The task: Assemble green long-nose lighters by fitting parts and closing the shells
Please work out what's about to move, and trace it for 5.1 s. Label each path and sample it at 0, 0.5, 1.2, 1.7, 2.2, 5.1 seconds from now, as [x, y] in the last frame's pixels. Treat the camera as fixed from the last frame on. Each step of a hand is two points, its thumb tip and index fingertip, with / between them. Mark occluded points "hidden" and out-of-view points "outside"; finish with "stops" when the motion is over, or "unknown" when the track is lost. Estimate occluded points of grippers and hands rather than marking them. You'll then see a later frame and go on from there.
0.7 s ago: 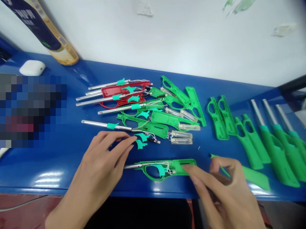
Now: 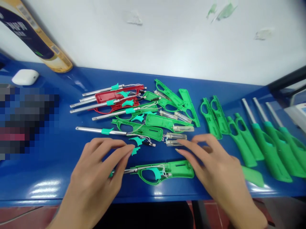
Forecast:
clear fuel tank: [175, 142] [193, 154] [201, 161] [195, 160] [196, 160] [161, 163]
small black-handled screwdriver: hidden [221, 172] hidden hidden [219, 179] [189, 193]
left hand: [125, 151]/[134, 147] [157, 144]/[166, 141] [160, 140]/[164, 141] [158, 148]/[164, 152] [166, 151]/[171, 152] [135, 160]/[130, 181]
right hand: [182, 150]/[180, 141] [201, 162]/[196, 152] [211, 167]/[204, 154] [206, 166]/[196, 154] [201, 167]/[194, 156] [172, 169]/[158, 155]

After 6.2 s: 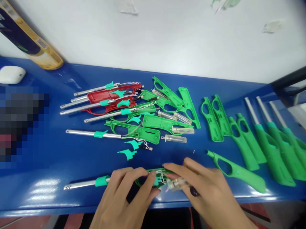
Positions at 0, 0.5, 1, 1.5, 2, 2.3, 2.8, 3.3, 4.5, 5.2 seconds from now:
clear fuel tank: [177, 184] [170, 192] [167, 206] [171, 195] [183, 188] [190, 177] [182, 176] [181, 179] [177, 180] [179, 172]
small black-handled screwdriver: [195, 190] [191, 204] [190, 217] [193, 207] [202, 197] [206, 191] [199, 190] [197, 193] [191, 194] hidden
left hand: [142, 195]/[153, 188] [143, 196]/[154, 183] [144, 203]/[153, 178] [144, 189]/[152, 178] [147, 175]/[165, 171] [150, 174]/[164, 171] [150, 178]/[163, 173] [150, 180]/[164, 175] [150, 177]/[162, 177] [142, 191]/[157, 185]
right hand: [186, 171]/[165, 164] [185, 180]/[163, 173] [177, 183]/[159, 178] [183, 183]/[161, 177] [182, 178]/[168, 166] [184, 180]/[181, 175] [178, 178]/[173, 173] [174, 181]/[170, 175] [173, 184]/[169, 179] [183, 178]/[175, 165]

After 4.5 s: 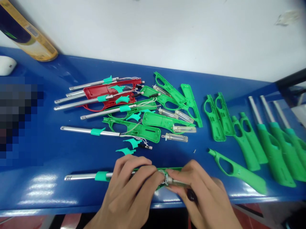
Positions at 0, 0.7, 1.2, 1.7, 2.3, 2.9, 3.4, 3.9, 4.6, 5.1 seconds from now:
clear fuel tank: [177, 181] [179, 172] [178, 172] [178, 172] [179, 172] [181, 172] [181, 172] [181, 172] [181, 172] [180, 166]
left hand: [150, 177]/[162, 177] [141, 190]/[156, 185] [146, 192]/[160, 186] [147, 189]/[162, 179] [145, 188]/[165, 178] [143, 188]/[165, 179] [145, 187]/[164, 178] [144, 187]/[164, 179] [148, 189]/[157, 184] [150, 186]/[160, 177]
right hand: [173, 185]/[169, 179] [184, 178]/[175, 165] [189, 176]/[173, 168] [192, 176]/[171, 168] [195, 178]/[171, 167] [200, 179]/[190, 161] [249, 184]/[251, 170] [241, 188]/[239, 179] [200, 181]/[179, 168] [192, 174]/[179, 162]

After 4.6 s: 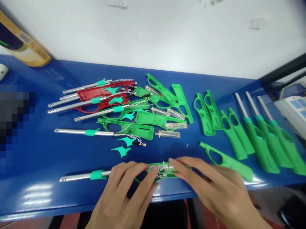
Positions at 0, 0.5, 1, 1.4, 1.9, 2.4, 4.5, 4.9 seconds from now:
green long-nose lighter body with metal nozzle: [141, 172] [141, 171] [140, 170] [141, 169] [140, 169] [141, 170] [137, 169] [134, 171]
clear fuel tank: [174, 167] [173, 160] [174, 166] stops
green lighter shell cover half: [228, 162] [228, 162] [228, 162] [228, 162] [228, 162] [228, 162] hidden [200, 170]
left hand: [144, 186]/[152, 180] [145, 182]/[154, 172] [146, 180]/[153, 168] [147, 180]/[154, 167] [160, 183]/[160, 164] [144, 179]/[160, 169] [102, 184]/[122, 178] [109, 182]/[127, 174]
right hand: [191, 173]/[172, 162] [183, 167]/[171, 157] [196, 169]/[171, 163] [197, 169]/[169, 161] [191, 170]/[168, 161] [195, 169]/[169, 161] unknown

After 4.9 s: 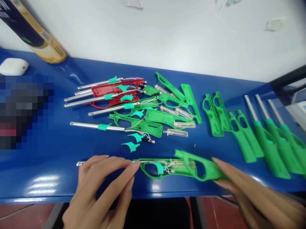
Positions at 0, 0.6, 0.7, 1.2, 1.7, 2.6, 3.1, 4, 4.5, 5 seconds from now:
green long-nose lighter body with metal nozzle: [144, 165] [141, 164] [141, 164] [142, 165] [143, 164] [140, 170] [141, 174] [143, 172] [141, 170] [141, 170]
green lighter shell cover half: [208, 169] [166, 168] [165, 168] [166, 168] [166, 167] [167, 171] [167, 178] [166, 176] [164, 174] [164, 174]
left hand: [121, 173]/[139, 167] [124, 170]/[141, 161] [121, 171]/[141, 163] [121, 172]/[141, 163] [121, 170]/[141, 163] [127, 174]/[137, 162] [114, 177]/[139, 164] [111, 180]/[138, 165] [120, 183]/[135, 160] [162, 204]/[164, 168]
right hand: [235, 187]/[223, 171] [194, 195]/[172, 165] [195, 190]/[171, 166] [191, 182]/[169, 167] [188, 173]/[168, 165] [176, 176]/[174, 156] [180, 182]/[177, 166] [175, 184]/[172, 167] [220, 167]/[205, 155] [229, 162]/[239, 160]

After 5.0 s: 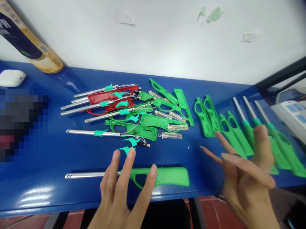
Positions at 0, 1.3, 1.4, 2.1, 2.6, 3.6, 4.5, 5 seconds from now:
green lighter shell cover half: [160, 176] [157, 171] stops
small screw: [188, 147] [185, 163] [182, 163] [173, 163] [172, 163] [189, 158] [189, 158] [177, 163]
left hand: [158, 208]/[158, 171] [145, 176]/[155, 160] [146, 176]/[155, 160] [147, 176]/[155, 161] [152, 177]/[158, 160] [144, 177]/[156, 163] [147, 177]/[156, 161] [148, 177]/[155, 161]
right hand: [220, 161]/[223, 158] [189, 161]/[187, 165] [186, 162]/[185, 166] [181, 163]/[175, 167] [183, 166]/[175, 166] [193, 158]/[194, 154] [191, 158]/[191, 159] [189, 168]/[182, 166]

